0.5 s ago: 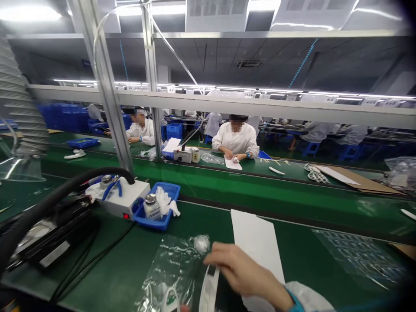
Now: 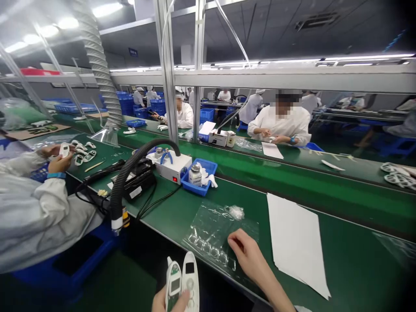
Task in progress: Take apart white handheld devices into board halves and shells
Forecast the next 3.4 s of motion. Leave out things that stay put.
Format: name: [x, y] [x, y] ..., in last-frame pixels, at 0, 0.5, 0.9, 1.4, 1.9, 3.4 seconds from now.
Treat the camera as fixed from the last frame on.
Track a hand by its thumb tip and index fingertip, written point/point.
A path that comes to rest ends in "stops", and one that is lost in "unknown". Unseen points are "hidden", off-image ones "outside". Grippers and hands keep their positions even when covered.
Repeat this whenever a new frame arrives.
white device half with green circuit board: hidden [194, 277] [209, 275] [207, 275] [156, 272] [155, 283]
white front shell with buttons: [228, 264] [211, 282] [227, 280] [225, 278] [173, 264] [179, 282]
right hand: [232, 236]/[231, 244] [238, 258]/[241, 271] [235, 257]/[239, 274] [227, 263]/[235, 270] [167, 261]/[167, 271] [185, 269]/[170, 290]

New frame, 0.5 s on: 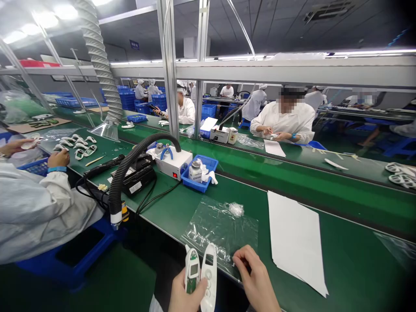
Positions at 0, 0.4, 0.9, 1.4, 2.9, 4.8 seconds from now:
white device half with green circuit board: [192, 271] [207, 270] [205, 271] [154, 266] [152, 277] [260, 257]
white front shell with buttons: [209, 277] [224, 276] [222, 273] [171, 258] [177, 276] [265, 263]
left hand: [209, 276]/[204, 277] [222, 279]/[217, 279] [221, 279]/[216, 278] [159, 261]/[163, 265] [149, 259]/[162, 256] [272, 253]/[271, 259]
right hand: [236, 255]/[238, 267] [233, 254]/[236, 270] [225, 259]/[232, 266] [165, 256]/[165, 265] [183, 264]/[167, 283] [324, 254]/[324, 243]

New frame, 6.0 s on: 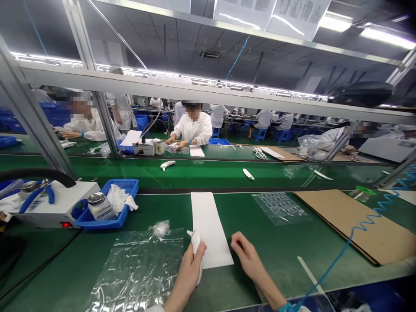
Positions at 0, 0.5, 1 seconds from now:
white device half with green circuit board: [195, 253] [192, 278] [189, 289]
white front shell with buttons: [198, 256] [194, 281] [191, 293]
left hand: [204, 239]/[205, 239] [186, 252]/[203, 268] [186, 262]/[202, 281]
right hand: [232, 240]/[235, 248] [198, 257]/[200, 269] [195, 259]/[197, 270]

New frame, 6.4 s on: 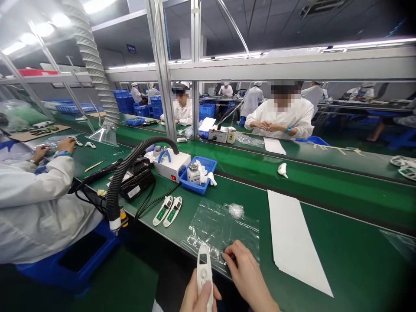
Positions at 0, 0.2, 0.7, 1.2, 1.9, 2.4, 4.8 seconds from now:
white front shell with buttons: [205, 276] [204, 275] [217, 278] [220, 278] [221, 276] [225, 279] [156, 285]
left hand: [211, 277]/[214, 284] [210, 275]/[214, 277] [222, 282]/[227, 288] [226, 282]/[230, 288] [227, 280]/[233, 284] [230, 289]/[223, 261] unknown
right hand: [226, 252]/[227, 261] [227, 255]/[228, 265] [224, 255]/[226, 269] [225, 256]/[226, 269] [228, 258]/[230, 263] [224, 266]/[233, 284] [147, 250]/[143, 261]

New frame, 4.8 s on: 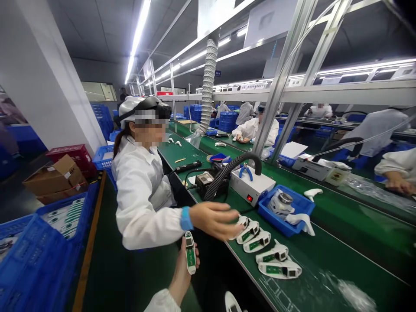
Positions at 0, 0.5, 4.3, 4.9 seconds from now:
white front shell with buttons: [232, 303] [201, 244] [304, 240] [361, 224]
white device half with green circuit board: hidden [190, 248] [279, 226] [363, 221]
bunch of white device halves: hidden hidden [325, 218] [385, 246]
right hand: [225, 258]/[218, 266] [202, 230]/[196, 244] [372, 248]/[339, 226] [405, 245]/[395, 246]

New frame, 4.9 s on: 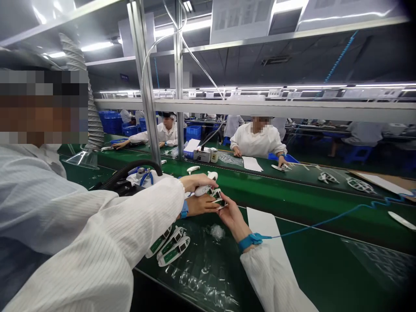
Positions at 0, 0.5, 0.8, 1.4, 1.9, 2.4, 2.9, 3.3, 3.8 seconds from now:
white front shell with buttons: [203, 190] [209, 204] [209, 193] [155, 283] [203, 294] [264, 283] [261, 277] [259, 290] [256, 294]
white device half with green circuit board: [202, 188] [208, 202] [208, 191] [154, 280] [202, 290] [260, 279] [258, 273] [256, 287] [254, 291]
bunch of white device halves: [217, 196] [219, 209] [222, 209] stops
left hand: [218, 186]/[215, 190] [223, 198]/[221, 200] [219, 194]/[217, 198] [160, 255]/[172, 260] [202, 266]/[215, 277] [263, 257]/[270, 267] [257, 252]/[269, 270] [247, 257]/[267, 288] [246, 262]/[263, 285]
right hand: [219, 192]/[219, 194] [220, 197]/[219, 198] [228, 207]/[228, 199] [217, 271]/[214, 278] [293, 263]/[292, 266] [293, 277]/[293, 282] [301, 267]/[303, 277] [263, 270]/[263, 280] [259, 267]/[260, 279]

